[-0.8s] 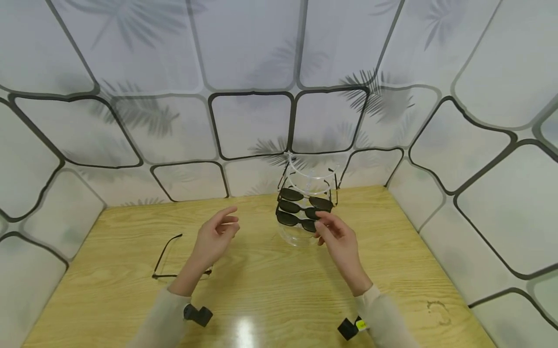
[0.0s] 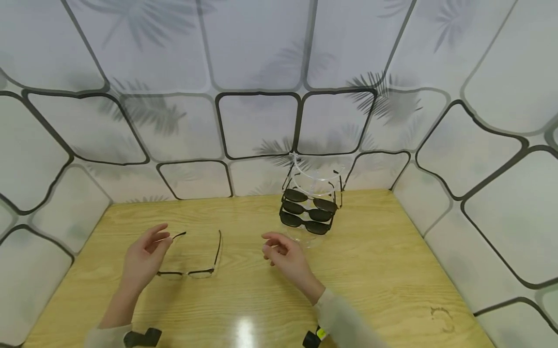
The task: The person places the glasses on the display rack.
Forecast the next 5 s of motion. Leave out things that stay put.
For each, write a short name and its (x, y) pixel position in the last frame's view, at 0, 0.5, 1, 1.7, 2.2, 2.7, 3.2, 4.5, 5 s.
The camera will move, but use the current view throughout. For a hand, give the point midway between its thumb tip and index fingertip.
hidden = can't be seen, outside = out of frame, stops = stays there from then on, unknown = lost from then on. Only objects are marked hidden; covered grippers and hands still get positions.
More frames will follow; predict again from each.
black half-rim clear-lens eyeglasses: (186, 273) (186, 273) (186, 273) (184, 272) (185, 273) (188, 268) (206, 248) (272, 190) (297, 183)
left hand: (170, 231) (155, 249) (155, 258) (159, 261) (160, 263) (164, 256) (180, 238) (244, 176) (270, 168)
right hand: (263, 242) (240, 249) (219, 255) (212, 262) (210, 262) (214, 256) (231, 235) (304, 181) (329, 175)

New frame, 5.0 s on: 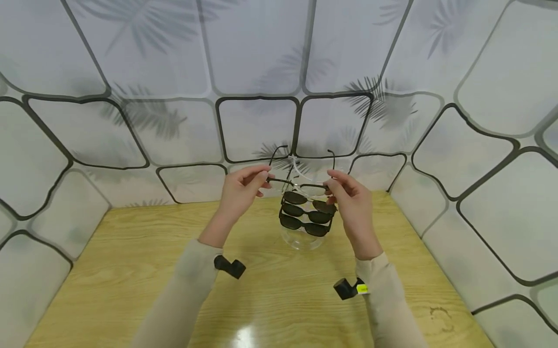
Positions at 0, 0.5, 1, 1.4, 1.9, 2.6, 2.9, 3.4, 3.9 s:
black half-rim clear-lens eyeglasses: (296, 185) (311, 184) stops
left hand: (270, 170) (285, 171) (288, 168) (288, 170) stops
right hand: (328, 177) (341, 174) (343, 175) stops

